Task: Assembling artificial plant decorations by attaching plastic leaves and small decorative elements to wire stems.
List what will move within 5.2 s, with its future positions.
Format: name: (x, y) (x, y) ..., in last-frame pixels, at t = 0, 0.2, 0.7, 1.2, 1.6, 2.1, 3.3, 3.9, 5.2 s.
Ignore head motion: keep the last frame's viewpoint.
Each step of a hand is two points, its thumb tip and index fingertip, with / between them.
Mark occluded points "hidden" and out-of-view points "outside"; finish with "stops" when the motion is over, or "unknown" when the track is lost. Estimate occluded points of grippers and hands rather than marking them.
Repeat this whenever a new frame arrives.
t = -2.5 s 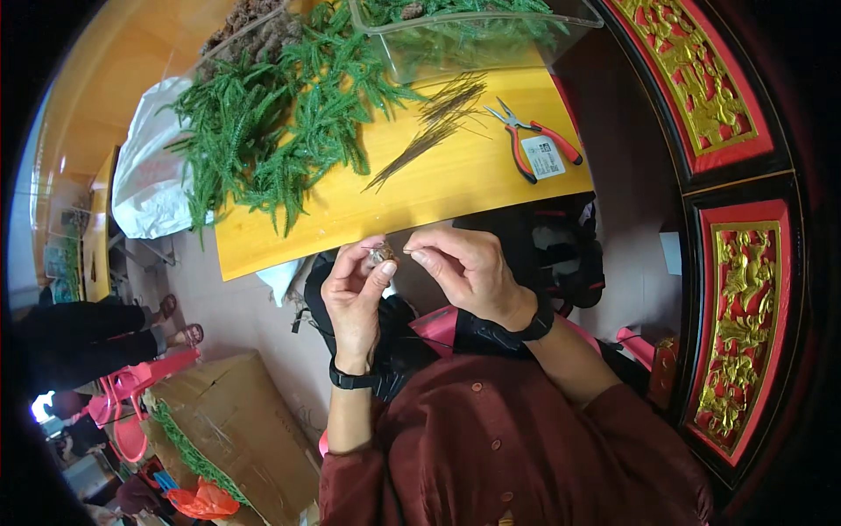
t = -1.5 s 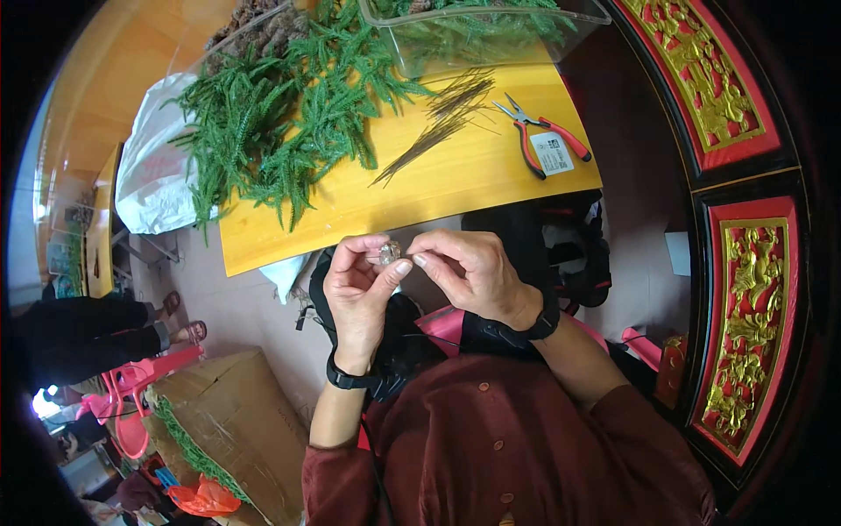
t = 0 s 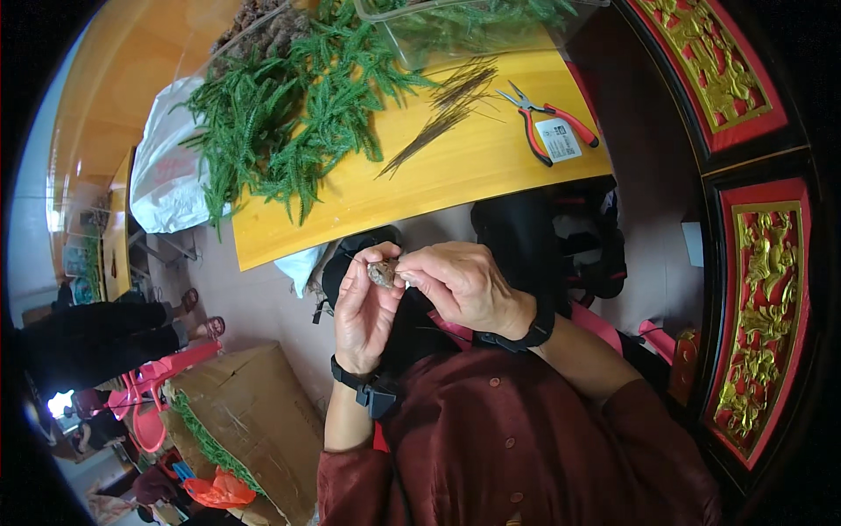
small brown pine cone with wire: (381, 274) (388, 268) (399, 275) (404, 286) (410, 297) (405, 292) (396, 288) (405, 283) (394, 286)
left hand: (355, 265)/(377, 255) (362, 262)/(379, 251) (372, 272)/(393, 259) (385, 283)/(404, 269) (390, 285)/(409, 283) (398, 280)/(393, 266) (397, 274)/(405, 279) (401, 276)/(415, 279) (393, 282)/(400, 285)
right hand: (413, 276)/(411, 271) (416, 277)/(417, 275) (424, 257)/(415, 256) (422, 266)/(420, 265) (429, 270)/(428, 266) (421, 265)/(408, 258) (411, 274)/(413, 267) (425, 272)/(415, 269) (411, 282)/(409, 273)

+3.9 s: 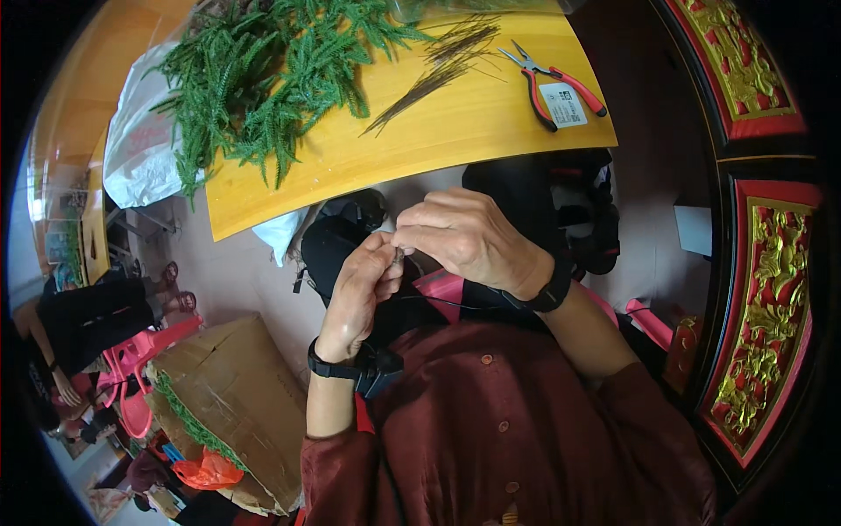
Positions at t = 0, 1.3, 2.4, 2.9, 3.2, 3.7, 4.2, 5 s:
small brown pine cone with wire: (396, 254) (381, 257) (374, 288) (378, 281) (384, 266) (389, 269) (388, 268) (361, 278)
left hand: (391, 246)/(406, 249) (380, 252)/(388, 255) (374, 294)/(391, 285) (375, 284)/(395, 275) (375, 262)/(390, 260) (382, 258)/(397, 260) (380, 257)/(395, 261) (366, 272)/(372, 262)
right hand: (420, 241)/(408, 238) (402, 253)/(399, 242) (411, 313)/(396, 297) (410, 307)/(389, 291) (400, 261)/(382, 258) (406, 253)/(391, 250) (400, 255)/(391, 249) (512, 278)/(487, 297)

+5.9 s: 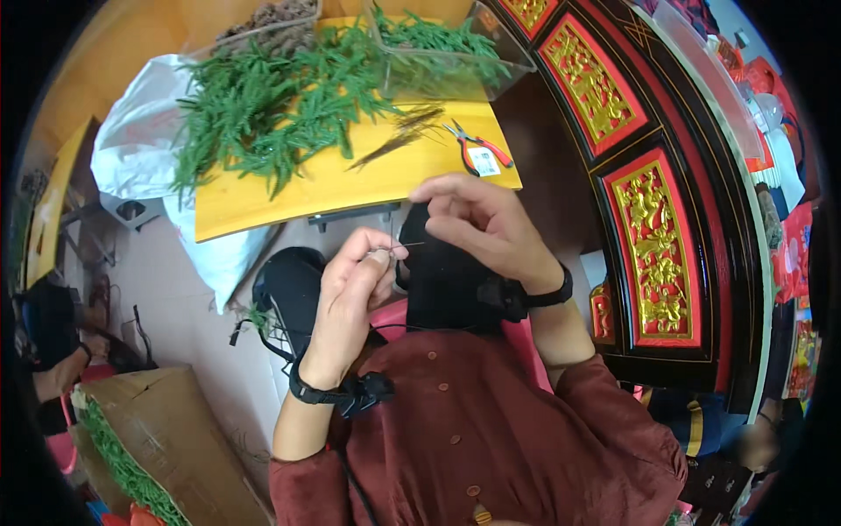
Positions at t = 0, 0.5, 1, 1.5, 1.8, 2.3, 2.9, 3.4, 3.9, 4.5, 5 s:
small brown pine cone with wire: (384, 259) (386, 220) (346, 192) (363, 205) (391, 175) (416, 168) (384, 202) (369, 230) (384, 209) (390, 200) (391, 204)
green plastic pine sprig: hidden hidden hidden hidden hidden hidden (289, 45) (281, 173) (320, 198) (355, 187) (342, 190)
left hand: (383, 252)/(401, 256) (380, 205)/(392, 202) (340, 182)/(336, 178) (368, 199)/(346, 189) (324, 104)/(310, 108) (325, 78)/(316, 75) (273, 36)/(276, 28) (266, 192)/(258, 180) (300, 203)/(320, 206) (344, 197)/(343, 194) (320, 201)/(336, 197)
right hand: (435, 227)/(425, 214) (400, 202)/(386, 194) (350, 178)/(344, 189) (375, 192)/(369, 201) (405, 157)/(399, 162) (425, 150)/(419, 157) (397, 177)/(392, 187) (380, 204)/(379, 208) (393, 188)/(387, 193) stops

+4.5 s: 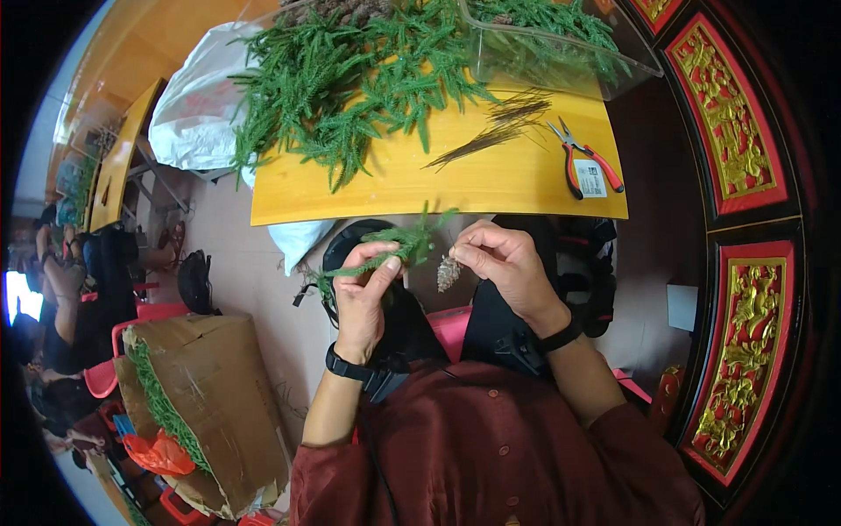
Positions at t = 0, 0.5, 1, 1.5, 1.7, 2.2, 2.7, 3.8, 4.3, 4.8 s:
small brown pine cone with wire: (448, 274) (450, 276) (438, 291) (455, 291) (461, 287) (462, 249) (460, 257) (450, 268) (454, 268) (458, 267)
green plastic pine sprig: (407, 245) (393, 242) (413, 247) (438, 263) (439, 269) (435, 239) (425, 236) (432, 241) stops
left hand: (390, 258)/(391, 250) (363, 253)/(384, 250) (398, 253)/(420, 232) (437, 259)/(442, 242) (432, 263)/(441, 254) (410, 249)/(414, 242) (385, 250)/(384, 242) (416, 258)/(398, 240) (429, 264)/(400, 256) (423, 250)/(405, 242)
right hand: (458, 251)/(453, 256) (458, 257)/(453, 257) (446, 273)/(444, 270) (456, 288)/(455, 284) (461, 282)/(462, 279) (472, 238)/(470, 238) (468, 243)/(466, 240) (453, 256)/(456, 254) stops

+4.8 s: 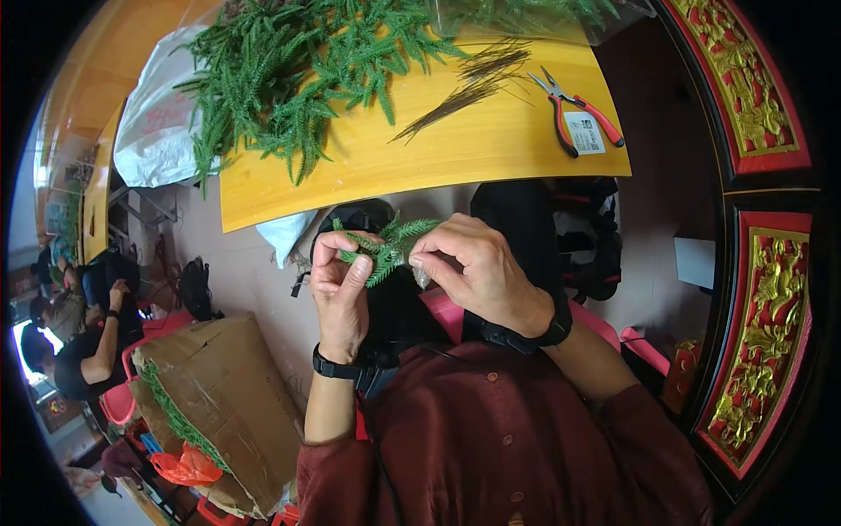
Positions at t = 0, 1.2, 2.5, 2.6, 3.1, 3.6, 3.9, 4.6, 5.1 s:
small brown pine cone with wire: (420, 275) (421, 272) (420, 259) (417, 262) (418, 261) (410, 275) (419, 284) (437, 272) (418, 284)
green plastic pine sprig: (389, 247) (395, 236) (403, 238) (398, 240) (404, 241) (393, 252) (407, 263) (419, 271) (419, 265)
left hand: (374, 259)/(351, 252) (381, 250)/(377, 240) (385, 251)/(396, 248) (378, 250)/(390, 247) (398, 263)/(398, 251) (397, 270)/(392, 263) (410, 272)/(408, 266) (442, 278)/(432, 262) (419, 276)/(419, 257)
right hand: (420, 260)/(424, 254) (421, 257)/(422, 253) (423, 262)/(426, 250) (414, 274)/(417, 254) (415, 266)/(420, 242) (409, 282)/(413, 204) (422, 251)/(410, 222) (432, 245)/(435, 243) (431, 241)/(430, 246)

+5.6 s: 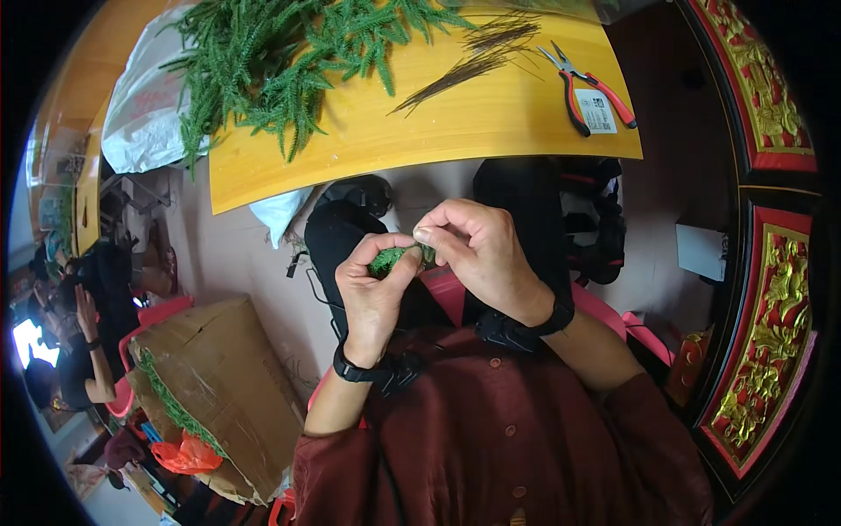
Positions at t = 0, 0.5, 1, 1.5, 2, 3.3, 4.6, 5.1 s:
small brown pine cone with wire: (423, 260) (397, 270) (382, 264) (367, 279) (334, 328) (338, 334) (351, 353) (369, 306)
green plastic pine sprig: (403, 258) (392, 254) (382, 250) (387, 243) (382, 304) (392, 326) (399, 335) (374, 260)
red-handled needle-nose pliers: (581, 83) (581, 83) (581, 83) (581, 83) (574, 80) (433, 256) (427, 256) (437, 249)
left hand: (414, 252)/(412, 242) (395, 248)/(396, 239) (382, 241)/(390, 233) (366, 254)/(370, 245) (328, 297)/(342, 292) (343, 302)/(353, 296) (356, 314)/(361, 307) (360, 279)/(362, 273)
right hand: (426, 228)/(425, 232) (412, 227)/(411, 232) (400, 235)/(401, 231) (585, 96)/(630, 62) (587, 102)/(609, 86) (448, 291)/(424, 265) (434, 294)/(400, 268) (445, 291)/(449, 272)

